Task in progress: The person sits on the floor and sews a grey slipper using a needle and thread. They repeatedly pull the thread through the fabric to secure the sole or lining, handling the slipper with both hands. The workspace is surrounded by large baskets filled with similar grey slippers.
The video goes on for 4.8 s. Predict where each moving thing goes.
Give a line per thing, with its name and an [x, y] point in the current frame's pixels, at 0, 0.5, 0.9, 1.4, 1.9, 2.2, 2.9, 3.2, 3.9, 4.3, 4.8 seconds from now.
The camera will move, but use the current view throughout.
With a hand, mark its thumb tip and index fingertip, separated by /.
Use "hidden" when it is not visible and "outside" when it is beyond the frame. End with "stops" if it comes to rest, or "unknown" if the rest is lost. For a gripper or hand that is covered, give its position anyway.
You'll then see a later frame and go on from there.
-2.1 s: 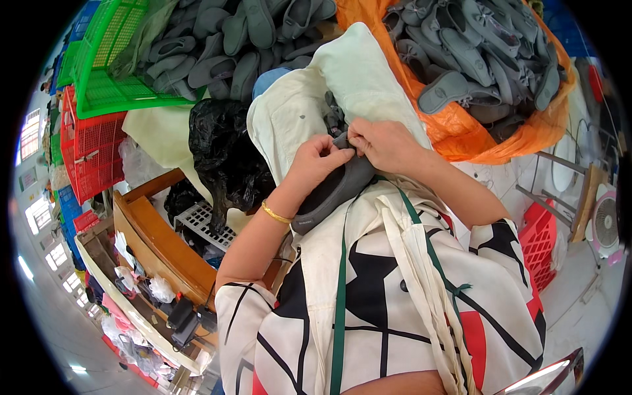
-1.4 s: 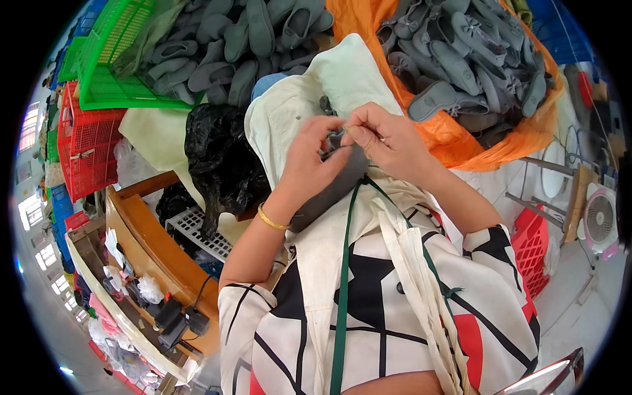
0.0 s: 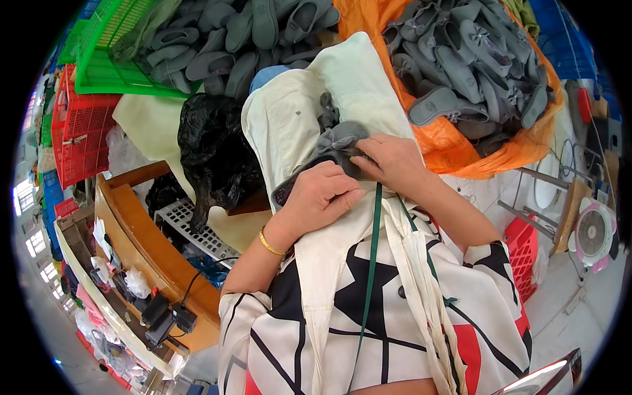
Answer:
grey slipper with bow: [324, 158] [323, 157] [319, 159] [329, 163] [293, 165] [297, 166] [338, 135] [447, 77] [409, 42] [409, 42] hidden
small scissors on green strap: [357, 155] [360, 159] [360, 165] [360, 172] stops
sewing needle with grey thread: [353, 179] [346, 167] [340, 157] hidden hidden hidden hidden hidden hidden hidden hidden
left hand: [359, 195]/[354, 191] [349, 178]/[350, 180] [338, 162]/[347, 169] [340, 176]/[337, 170] [313, 171]/[313, 161] [312, 183]/[311, 174] [348, 161]/[341, 157] [298, 140]/[296, 138] [276, 137]/[275, 138] stops
right hand: [358, 161]/[366, 153] [360, 167]/[367, 157] [342, 144]/[338, 150] [382, 106]/[384, 108] [339, 159]/[358, 154] [350, 156]/[359, 157] [388, 150]/[383, 146] [473, 114]/[455, 113] [427, 149]/[421, 156] [421, 120]/[412, 123] [437, 125]/[436, 132]

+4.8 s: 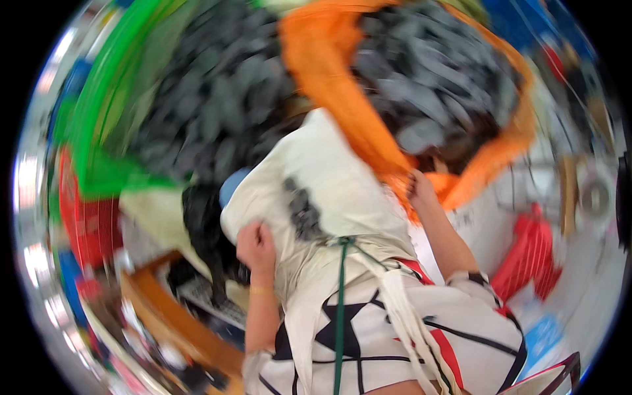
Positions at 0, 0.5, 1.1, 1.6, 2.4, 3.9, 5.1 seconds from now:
sewing needle with grey thread: hidden hidden hidden hidden [276, 275] [255, 227] [246, 284]
left hand: [266, 225]/[264, 225] [271, 236]/[270, 237] [284, 262]/[286, 262] [249, 237]/[237, 234] [291, 251]/[289, 247] [254, 260]/[260, 263] [210, 279]/[209, 274]
right hand: [412, 169]/[412, 177] [425, 170]/[421, 165] [408, 166]/[398, 168] [413, 136]/[413, 143] [163, 324]/[169, 309] [217, 257]/[227, 252] [243, 276]/[246, 275]

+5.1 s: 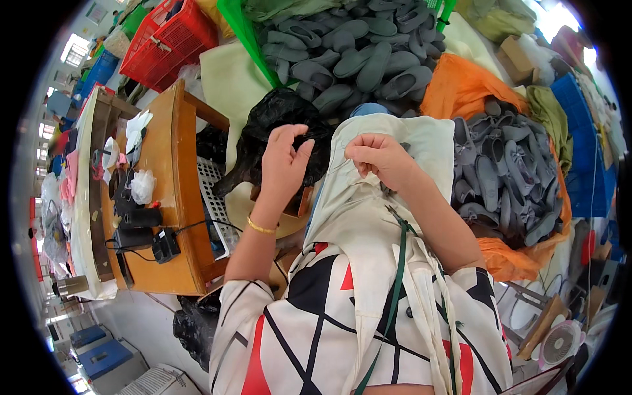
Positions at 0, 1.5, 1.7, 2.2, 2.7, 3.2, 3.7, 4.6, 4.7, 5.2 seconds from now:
sewing needle with grey thread: [342, 162] [330, 157] [370, 161] [374, 173] [373, 181] [374, 180] [374, 178] [368, 178] [367, 178] [359, 179]
left hand: [306, 136]/[306, 133] [201, 145]/[206, 150] [287, 147]/[294, 150] [375, 177]/[378, 178] [372, 185]/[375, 182] [374, 184]/[378, 182] [367, 183]/[371, 182] [360, 171]/[362, 169] [358, 174]/[363, 176] [361, 190]/[365, 194]
right hand: [351, 152]/[348, 156] [371, 161]/[366, 159] [381, 154]/[375, 155] [386, 166]/[377, 167] [383, 169]/[378, 171] stops

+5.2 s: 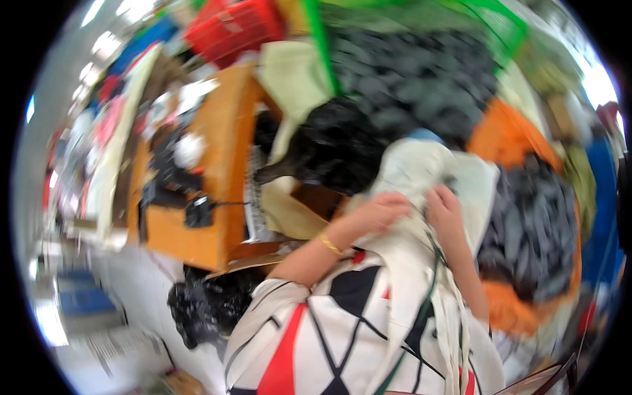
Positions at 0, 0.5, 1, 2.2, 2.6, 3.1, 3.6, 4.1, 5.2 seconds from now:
left hand: [408, 209]/[411, 214] [384, 181]/[387, 191] [399, 209]/[394, 221] [398, 183]/[401, 191] [403, 187]/[404, 194] [404, 183]/[404, 188] [409, 188]/[408, 196] [408, 185]/[411, 190] [413, 185]/[414, 193]
right hand: [429, 195]/[426, 200] [415, 198]/[413, 204] [409, 201]/[408, 202] [411, 211]/[410, 211] [414, 213]/[417, 209] [416, 214]/[419, 213] [424, 209]/[427, 208] [418, 210]/[416, 205] [424, 204]/[419, 208]

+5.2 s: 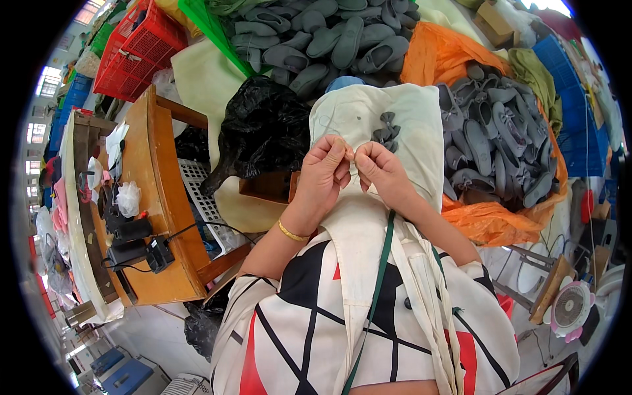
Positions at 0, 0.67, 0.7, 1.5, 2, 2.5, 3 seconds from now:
sewing needle with grey thread: [354, 156] [357, 157] [357, 157] [322, 134] [366, 141] [336, 128] [306, 129]
left hand: [337, 141]/[342, 149] [350, 149]/[354, 153] [351, 150]/[353, 154] [300, 127]/[306, 132] [343, 136]/[347, 139] [298, 147]/[300, 148] [234, 189]/[237, 194]
right hand: [359, 156]/[356, 162] [359, 156]/[362, 160] [359, 157]/[361, 161] [392, 169]/[396, 166] [430, 164]/[428, 160] [346, 115]/[346, 121] [347, 80]/[344, 82]

